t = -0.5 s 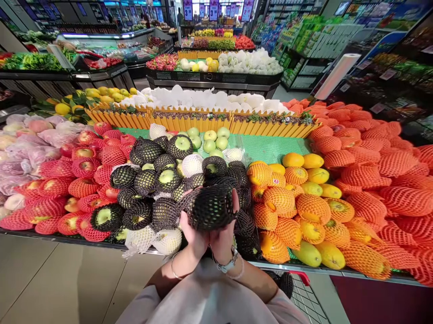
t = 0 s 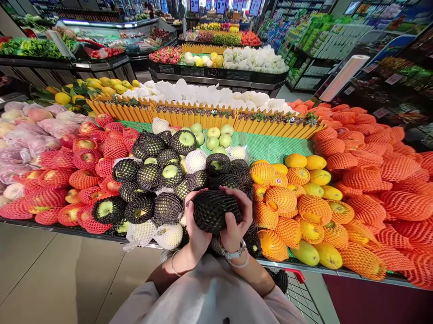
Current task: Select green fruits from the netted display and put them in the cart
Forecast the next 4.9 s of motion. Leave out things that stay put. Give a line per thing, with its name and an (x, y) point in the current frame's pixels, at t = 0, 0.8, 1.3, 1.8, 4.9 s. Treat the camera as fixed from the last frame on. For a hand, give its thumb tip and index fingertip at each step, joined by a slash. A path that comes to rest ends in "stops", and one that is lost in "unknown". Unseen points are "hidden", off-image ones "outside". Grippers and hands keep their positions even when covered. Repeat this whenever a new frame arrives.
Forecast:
green fruit in black foam net: (215, 211) (199, 209) (202, 211) (200, 208) hidden
left hand: (191, 201)/(199, 195) (173, 200)/(191, 189) (181, 201)/(194, 193) (189, 197)/(195, 187) unknown
right hand: (229, 212)/(233, 194) (219, 211)/(210, 195) (226, 207)/(210, 199) (193, 233)/(203, 189) (284, 265)/(289, 264)

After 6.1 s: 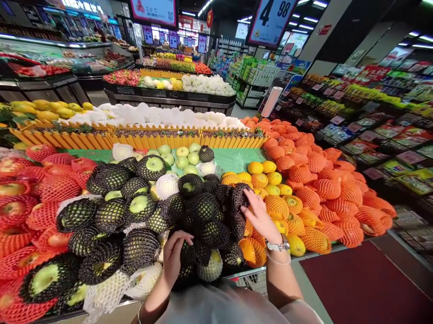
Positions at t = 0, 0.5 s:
bunch of black foam nets: (239, 209) (230, 201)
left hand: (182, 237)/(189, 240) (196, 252)/(188, 224)
right hand: (241, 208)/(239, 191) (208, 221)/(201, 214)

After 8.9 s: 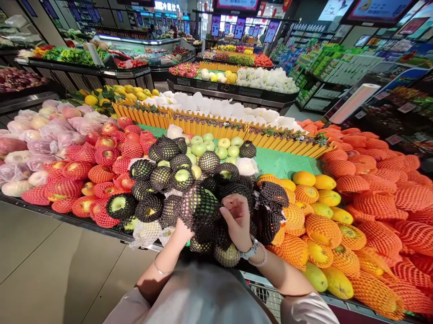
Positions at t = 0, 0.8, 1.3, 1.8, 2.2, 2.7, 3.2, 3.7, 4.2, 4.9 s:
green fruit in black foam net: (202, 207) (194, 207) (198, 211) (214, 210) (220, 207) (210, 211) (214, 203) (220, 204) (210, 211) (211, 209)
right hand: (222, 206)/(228, 200) (217, 211)/(218, 215) (219, 214)/(220, 197) (225, 215)/(223, 195) (215, 223)/(233, 193) (204, 226)/(223, 192) (221, 211)/(229, 197) (220, 219)/(234, 194) (226, 200)/(215, 186) (204, 226)/(206, 190)

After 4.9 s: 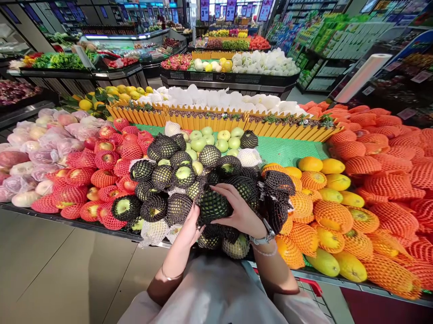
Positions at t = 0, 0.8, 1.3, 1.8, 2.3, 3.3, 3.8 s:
green fruit in black foam net: (214, 205) (214, 217) (206, 202) (217, 206) (215, 207) (201, 207) (203, 210)
left hand: (197, 207)/(200, 198) (196, 209)/(203, 197) (206, 213)/(199, 194) (223, 229)/(194, 188) (210, 196)/(215, 187) unknown
right hand: (209, 223)/(208, 187) (217, 199)/(214, 199) (215, 213)/(215, 186) (217, 227)/(226, 189) (203, 224)/(218, 188) (191, 219)/(191, 195) (200, 213)/(200, 213)

